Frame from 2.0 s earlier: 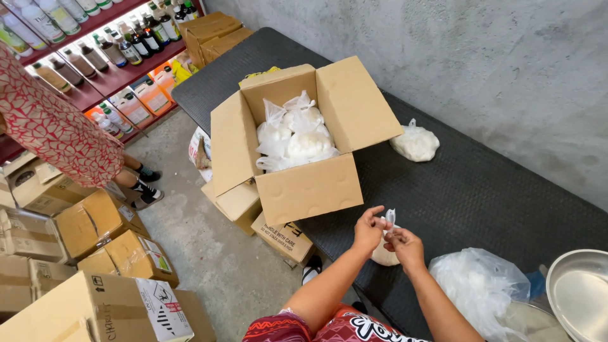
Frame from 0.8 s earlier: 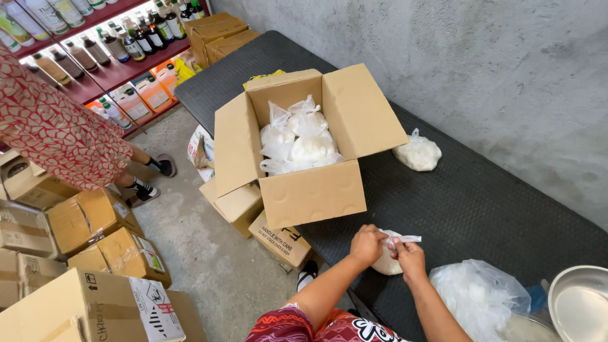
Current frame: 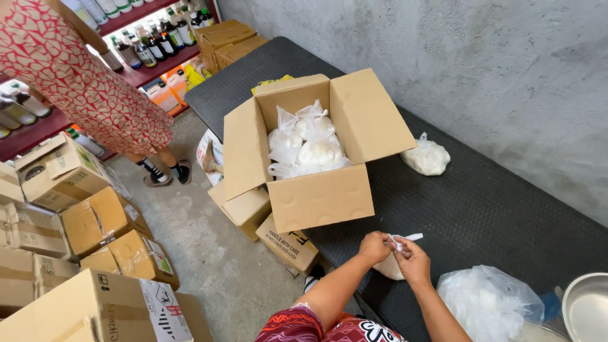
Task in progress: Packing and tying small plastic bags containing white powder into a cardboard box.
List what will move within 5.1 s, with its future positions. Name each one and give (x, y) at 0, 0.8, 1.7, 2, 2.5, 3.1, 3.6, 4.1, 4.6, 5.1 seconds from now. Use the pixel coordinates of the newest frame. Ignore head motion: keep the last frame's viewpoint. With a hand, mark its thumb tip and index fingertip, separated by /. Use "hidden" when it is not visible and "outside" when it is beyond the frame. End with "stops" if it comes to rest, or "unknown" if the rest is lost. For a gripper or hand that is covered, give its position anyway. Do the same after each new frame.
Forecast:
small plastic bag of white powder: (391, 262) (397, 263) (401, 262) (402, 263) (397, 266) (395, 265) (394, 262) (393, 257) (387, 255) (381, 247)
left hand: (395, 245)/(391, 242) (399, 249)/(395, 246) (404, 257)/(402, 254) (403, 257)/(400, 254) (401, 257)/(396, 257) (397, 255)/(392, 254) (397, 253)/(392, 252) (391, 272)/(393, 245) (376, 270)/(384, 247) (372, 260)/(379, 241)
right hand: (394, 250)/(395, 241) (402, 251)/(399, 244) (404, 261)/(404, 262) (400, 265)/(400, 266) (398, 264)/(407, 262) (397, 264)/(399, 265) (398, 266)/(401, 268) (396, 268)/(406, 249) (384, 274)/(390, 248) (382, 265)/(387, 240)

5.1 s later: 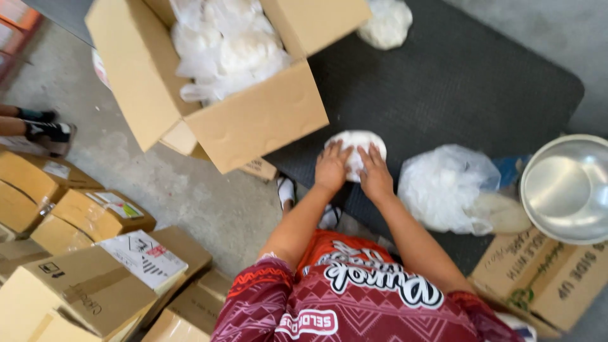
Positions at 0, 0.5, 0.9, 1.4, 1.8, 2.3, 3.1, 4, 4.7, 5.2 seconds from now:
small plastic bag of white powder: (355, 154) (355, 150) (361, 166) (370, 147) (277, 107) (213, 75) (223, 59) (239, 27) stops
left hand: (349, 170)/(352, 147) (348, 164)/(350, 144) (354, 169)/(349, 166) (363, 152)/(350, 149) (264, 102)/(252, 103) (200, 62)/(190, 64) (215, 43)/(210, 42) (347, 33)/(358, 13) (376, 38)/(383, 24) (368, 61)/(360, 45)
right hand: (359, 172)/(359, 146) (363, 166)/(358, 146) (371, 169)/(369, 163) (395, 142)/(387, 134) (298, 87)/(287, 80) (217, 50)/(210, 45) (232, 39)/(222, 35) (348, 45)/(348, 26) (377, 42)/(379, 28) (376, 22)/outside

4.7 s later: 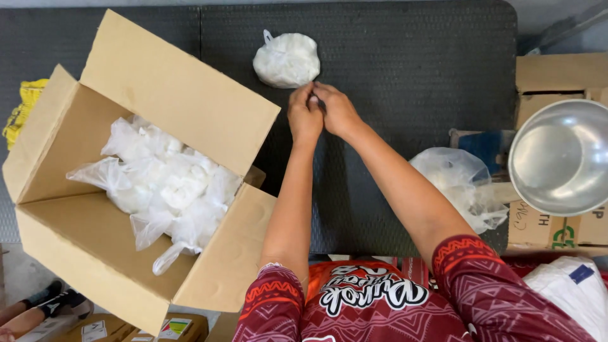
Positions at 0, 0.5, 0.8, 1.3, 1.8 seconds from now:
small plastic bag of white powder: (287, 60) (287, 60) (302, 58) (333, 133) (344, 168)
left hand: (314, 99)/(314, 85) (320, 129)/(304, 117) (329, 142)/(319, 126) (332, 161)/(328, 146) (339, 173)/(330, 163)
right hand: (317, 104)/(312, 90) (304, 77)/(298, 41) (311, 68)/(307, 62) (348, 148)/(344, 146) (364, 195)/(360, 181)

